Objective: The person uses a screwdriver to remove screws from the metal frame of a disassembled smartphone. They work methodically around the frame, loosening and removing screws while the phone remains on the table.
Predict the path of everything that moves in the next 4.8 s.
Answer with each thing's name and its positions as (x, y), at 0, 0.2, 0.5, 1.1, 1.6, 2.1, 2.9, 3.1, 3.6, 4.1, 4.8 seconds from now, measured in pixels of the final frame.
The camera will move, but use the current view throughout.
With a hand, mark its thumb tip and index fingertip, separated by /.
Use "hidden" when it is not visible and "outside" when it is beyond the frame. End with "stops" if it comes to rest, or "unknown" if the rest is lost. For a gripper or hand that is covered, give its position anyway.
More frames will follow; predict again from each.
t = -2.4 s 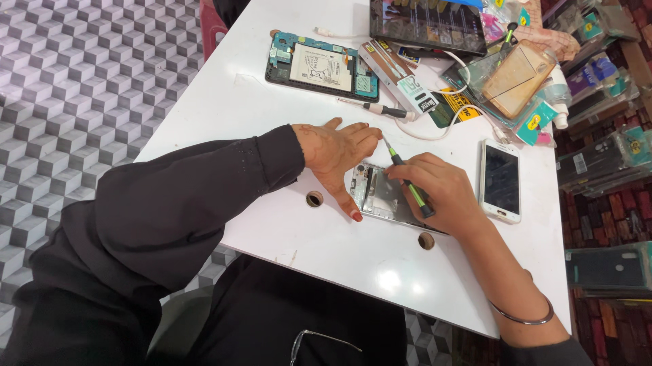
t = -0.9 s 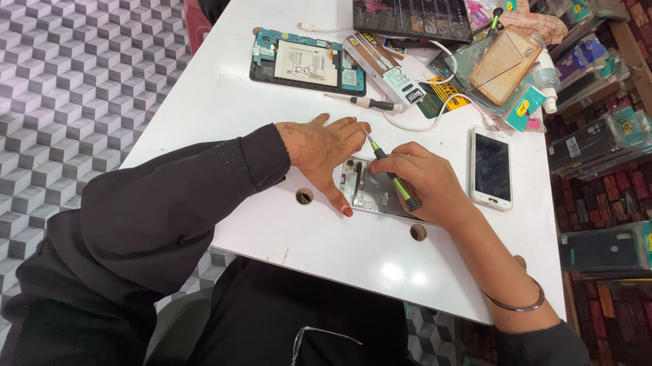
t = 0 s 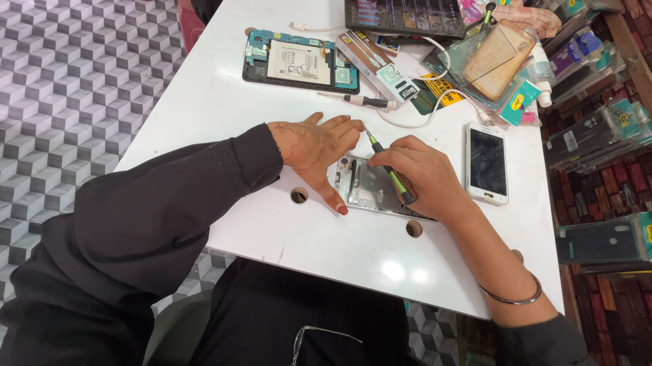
green and black precision screwdriver: (390, 169) (392, 164) (387, 169) (398, 160) (417, 129) (413, 132) (398, 140) (396, 141) (399, 138) stops
right hand: (393, 179)/(374, 162) (396, 178)/(376, 161) (389, 179)/(370, 163) (398, 166)/(384, 146) (404, 143)/(454, 100) (400, 146)/(440, 110) (385, 154)/(421, 121) (390, 156)/(418, 127) (394, 154)/(427, 125) (389, 155)/(431, 133) (395, 156)/(432, 133)

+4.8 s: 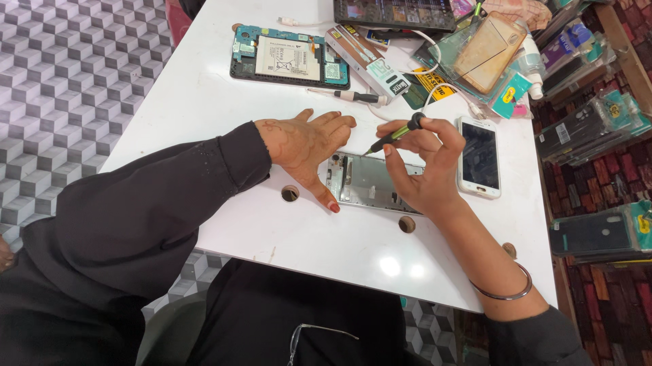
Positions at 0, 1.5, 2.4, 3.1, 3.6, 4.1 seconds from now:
left hand: (330, 214)/(339, 135) (334, 207)/(343, 142) (324, 209)/(342, 148) stops
right hand: (387, 150)/(423, 126) (382, 148)/(429, 130) (379, 152)/(416, 137) (386, 152)/(419, 133) (375, 149)/(407, 126) (386, 145)/(413, 126)

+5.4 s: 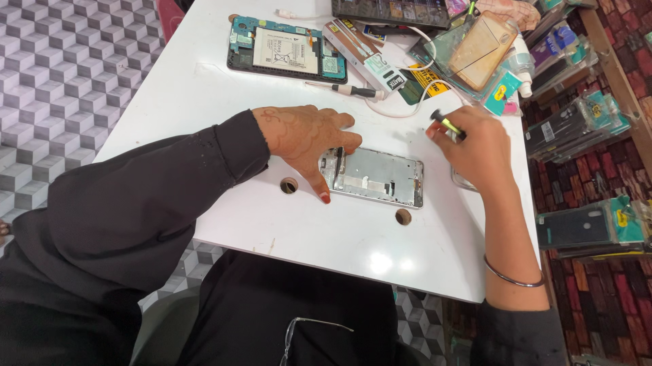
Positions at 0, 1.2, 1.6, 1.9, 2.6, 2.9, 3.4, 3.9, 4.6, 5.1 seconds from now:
green and black precision screwdriver: (450, 126) (440, 125) (441, 125) (441, 125) (441, 128) (439, 129) (407, 176) (401, 190) (396, 191) (394, 188)
left hand: (323, 206)/(346, 155) (324, 206)/(337, 143) (325, 207)/(335, 145) stops
right hand: (432, 133)/(437, 129) (427, 127)/(434, 122) (431, 129)/(438, 115) (430, 130)/(438, 114) (426, 129)/(435, 116) (426, 131)/(434, 120) (391, 190)/(392, 174) (389, 205)/(384, 188) (387, 203)/(383, 188) (381, 200)/(380, 185)

